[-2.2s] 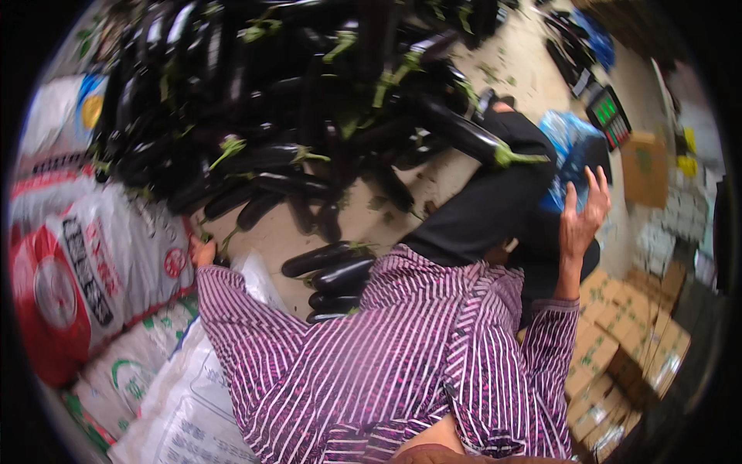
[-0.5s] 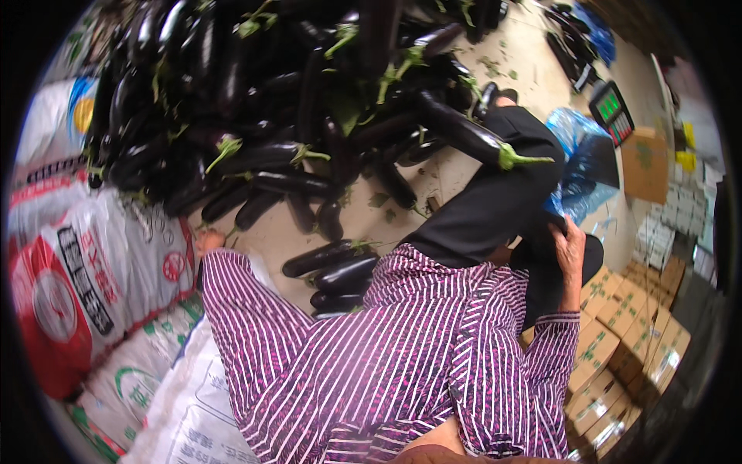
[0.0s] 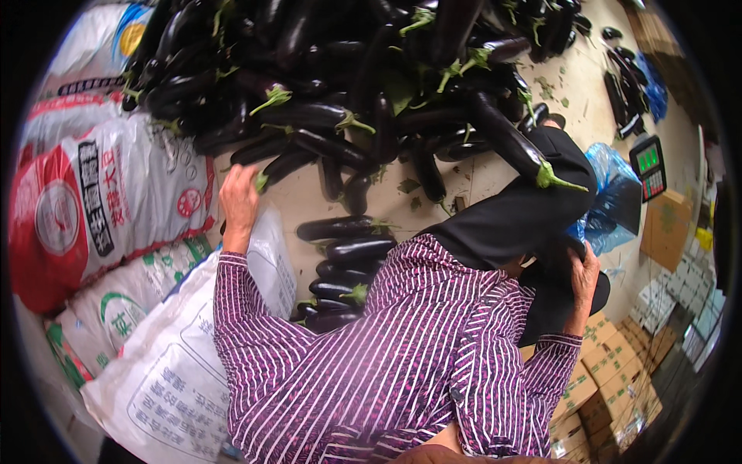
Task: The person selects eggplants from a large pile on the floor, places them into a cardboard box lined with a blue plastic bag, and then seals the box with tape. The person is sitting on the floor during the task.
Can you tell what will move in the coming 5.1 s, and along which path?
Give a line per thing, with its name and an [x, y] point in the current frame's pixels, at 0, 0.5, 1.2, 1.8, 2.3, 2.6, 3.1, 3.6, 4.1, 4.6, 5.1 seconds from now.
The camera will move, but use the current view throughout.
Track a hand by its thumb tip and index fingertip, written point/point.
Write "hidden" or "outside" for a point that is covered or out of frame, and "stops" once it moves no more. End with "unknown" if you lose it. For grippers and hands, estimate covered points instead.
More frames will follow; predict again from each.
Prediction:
large glossy eggplant with long green stem: [507, 139] [507, 139] [507, 139] [507, 139] [507, 139] [507, 139] [507, 139] [507, 139] [507, 139] [517, 129] [621, 227]
pair of dark eggplants: [288, 164] [288, 164] [288, 164] [278, 166] [303, 85] [357, 9] [511, 10] outside [500, 2] hidden hidden
cardboard box lined with blue plastic bag: [609, 200] [608, 202] [610, 205] [606, 200] [608, 197] [604, 208] [606, 218] [606, 221] [604, 219] [602, 223] [608, 236]
left hand: [252, 179]/[255, 170] [322, 92]/[317, 77] [263, 190]/[252, 172] [252, 188]/[249, 186] [244, 86]/[254, 100] outside outside outside outside [496, 131]/[500, 144] [618, 233]/[602, 204]
right hand: [572, 251]/[578, 239] [573, 247]/[577, 238] [569, 249]/[575, 241] [570, 248]/[579, 235] [566, 245]/[574, 231] [563, 243]/[570, 233] [560, 248]/[567, 241] [557, 258]/[564, 248] [553, 260]/[561, 251] [551, 257]/[555, 247] [603, 262]/[596, 235]

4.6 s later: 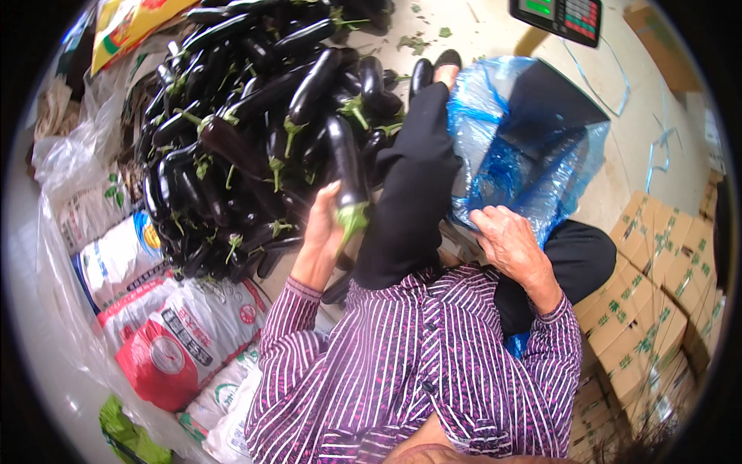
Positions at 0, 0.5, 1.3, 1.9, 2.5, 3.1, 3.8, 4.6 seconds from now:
large glossy eggplant with long green stem: [347, 162] [500, 162] [525, 180] [540, 181] [496, 165] hidden hidden hidden
glossy dark eggplant: [313, 85] [313, 85] [313, 85] [313, 85] [313, 85] [313, 85] [320, 80] [522, 154]
cardboard box lined with blue plastic bag: [527, 145] [529, 163] [524, 157] [521, 160] [522, 162] [536, 144] [540, 162] [508, 158]
left hand: [330, 182]/[353, 180] [464, 189]/[465, 150] [490, 259]/[502, 246] [489, 263]/[500, 254] [496, 266]/[506, 254] [504, 272]/[503, 263] [311, 124]/[289, 100] [517, 175]/[490, 152]
right hand: [480, 232]/[474, 220] [528, 207]/[520, 170] [526, 154]/[517, 169] [528, 155]/[538, 171] [487, 137]/[510, 137] [484, 194]/[491, 186] [521, 220]/[526, 207] [559, 163]/[581, 152]

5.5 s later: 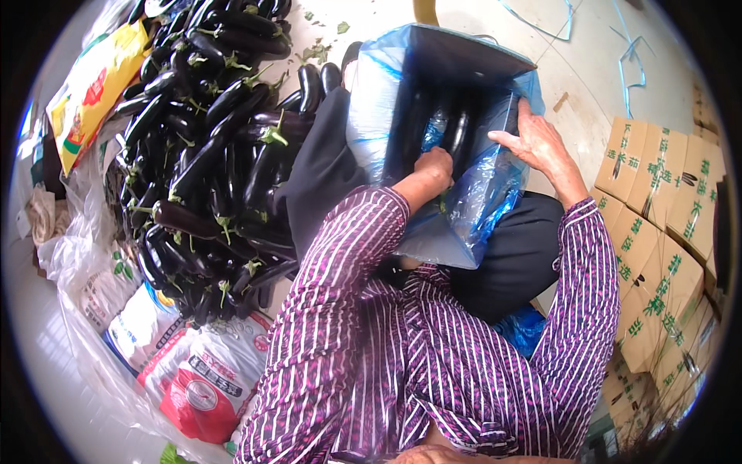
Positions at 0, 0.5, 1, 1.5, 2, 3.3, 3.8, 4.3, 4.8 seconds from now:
glossy dark eggplant: [459, 137] [437, 153] stops
dented dark eggplant: [245, 124] [245, 124] [245, 124] [253, 128] [245, 142] [466, 134] [464, 145] [456, 137] [442, 180]
cardboard box lined with blue plastic bag: [446, 139] [441, 130] [441, 130] [441, 130] [441, 130] [452, 135] [453, 138] [452, 124] [452, 124]
left hand: [451, 183]/[438, 163] [286, 215]/[291, 199] [204, 191]/[196, 181] [275, 144]/[272, 123] [257, 138]/[245, 122] [431, 253]/[441, 235] [434, 255]/[447, 238] [420, 204]/[404, 149] [391, 217]/[436, 203]
right hand: [493, 134]/[527, 105] [455, 189]/[462, 175] [454, 206]/[454, 195] [443, 194]/[443, 178] [449, 177]/[448, 163] [461, 107]/[463, 113] [434, 131]/[455, 137] [466, 141]/[449, 140] [470, 180]/[446, 143]

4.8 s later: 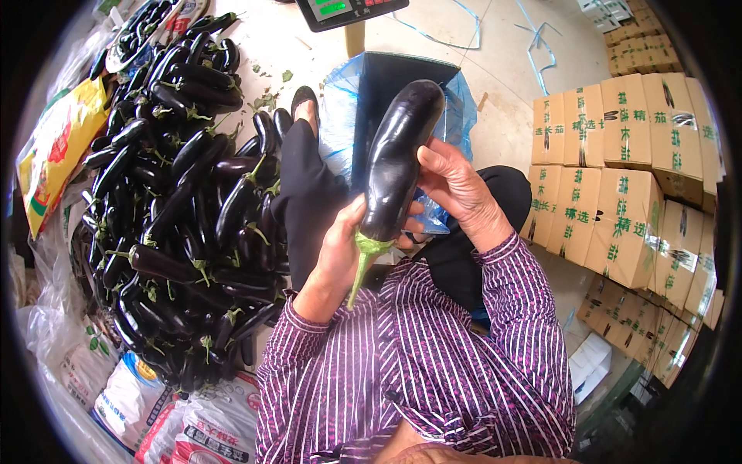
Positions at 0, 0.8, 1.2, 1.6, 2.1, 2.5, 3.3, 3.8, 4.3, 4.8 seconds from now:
dented dark eggplant: [400, 157] [94, 43] hidden hidden hidden hidden hidden hidden hidden hidden
slender dark eggplant: [235, 206] [235, 206] [235, 206] [243, 200] [232, 158] [245, 126] hidden hidden hidden hidden
long dark eggplant: [174, 209] [174, 209] [174, 209] [174, 209] [174, 209] [169, 206] [170, 186] [197, 146] stops
reddish-purple eggplant: [165, 264] [165, 264] [165, 264] [165, 264] [165, 264] [165, 264] [162, 237] [156, 249] stops
plump glossy eggplant: hidden hidden hidden hidden hidden hidden [184, 237] [165, 222] [164, 209] [187, 234]
left hand: [366, 195]/[399, 183] [101, 78]/[133, 59] [196, 167]/[199, 163] [247, 222]/[230, 210] [239, 181]/[226, 173] [169, 225]/[151, 215] [184, 271]/[159, 264] [178, 249]/[152, 237] [136, 262]/[136, 257] [222, 289]/[215, 295]
right hand: [422, 152]/[396, 135] [404, 151]/[395, 154] [404, 161]/[398, 165] [396, 180]/[394, 180] [398, 177]/[398, 178] [394, 181]/[394, 181] [397, 179]/[394, 180] [401, 177]/[399, 176] stops

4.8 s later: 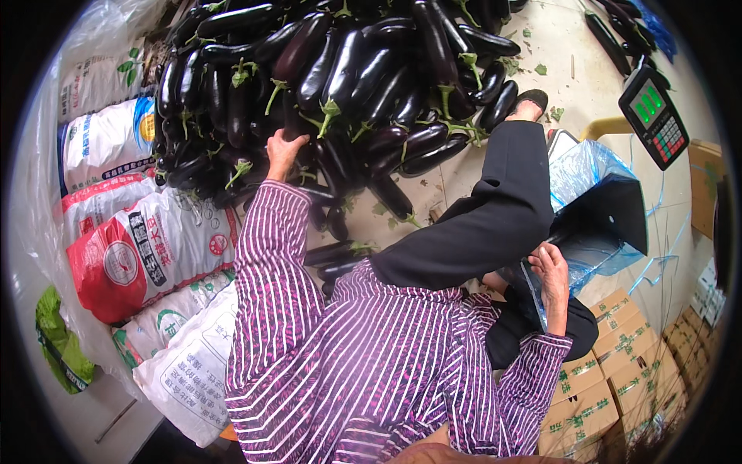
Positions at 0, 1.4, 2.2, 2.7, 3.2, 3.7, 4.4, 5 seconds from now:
plump glossy eggplant: [343, 67] [343, 67] [343, 55] [471, 102] [591, 289] [541, 215] [562, 222] [562, 222]
dark purple eggplant: [290, 116] [548, 230] [544, 229] [562, 237] stops
thick dark purple eggplant: [435, 46] [435, 46] [435, 46] [435, 46] [435, 46] [435, 46] [412, 44] [614, 251]
cardboard box lined with blue plastic bag: [589, 218] [574, 233] [581, 237] stops
left hand: [304, 136]/[289, 132] [508, 299]/[526, 293] [366, 93]/[350, 62] [413, 150]/[426, 100] [568, 170]/[576, 158] [471, 156]/[475, 149] [426, 74]/[394, 65] [569, 170]/[611, 194]
right hand: [542, 245]/[536, 242] [567, 205]/[558, 218] [527, 227]/[563, 225] [579, 233]/[615, 198] [595, 262]/[582, 257] [532, 199]/[549, 203] [529, 226]/[553, 217] [581, 263]/[579, 215]

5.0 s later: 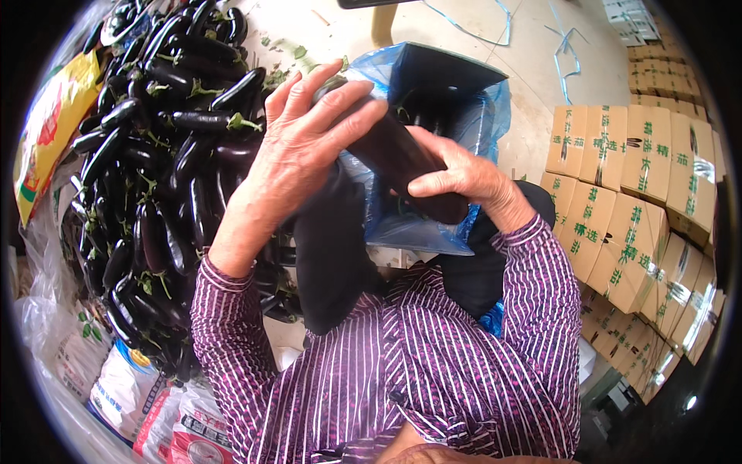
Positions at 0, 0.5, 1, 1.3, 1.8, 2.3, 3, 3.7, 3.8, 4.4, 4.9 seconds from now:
long dark eggplant: [202, 121] [202, 121] [202, 121] [202, 121] [202, 121] [188, 126] [433, 155] [420, 164] stops
thick dark purple eggplant: [400, 157] [423, 187] [431, 155] [427, 156] [456, 149] [446, 141] stops
left hand: [319, 138]/[369, 102] [343, 109]/[349, 93] [430, 86]/[425, 83] [434, 102]/[433, 98] [395, 81]/[403, 63] [228, 130]/[233, 115] [412, 89]/[406, 75] [351, 121]/[350, 110] [348, 121]/[347, 110] [225, 205]/[209, 194] [180, 258]/[192, 252]
right hand: [413, 187]/[386, 142] [436, 213]/[416, 171] [414, 170]/[451, 145] [424, 174]/[436, 141] [427, 200]/[427, 183] [419, 196]/[421, 170] [414, 155]/[431, 119] [402, 159]/[439, 144] [399, 159]/[440, 129] [416, 166]/[441, 126] [425, 170]/[424, 145]

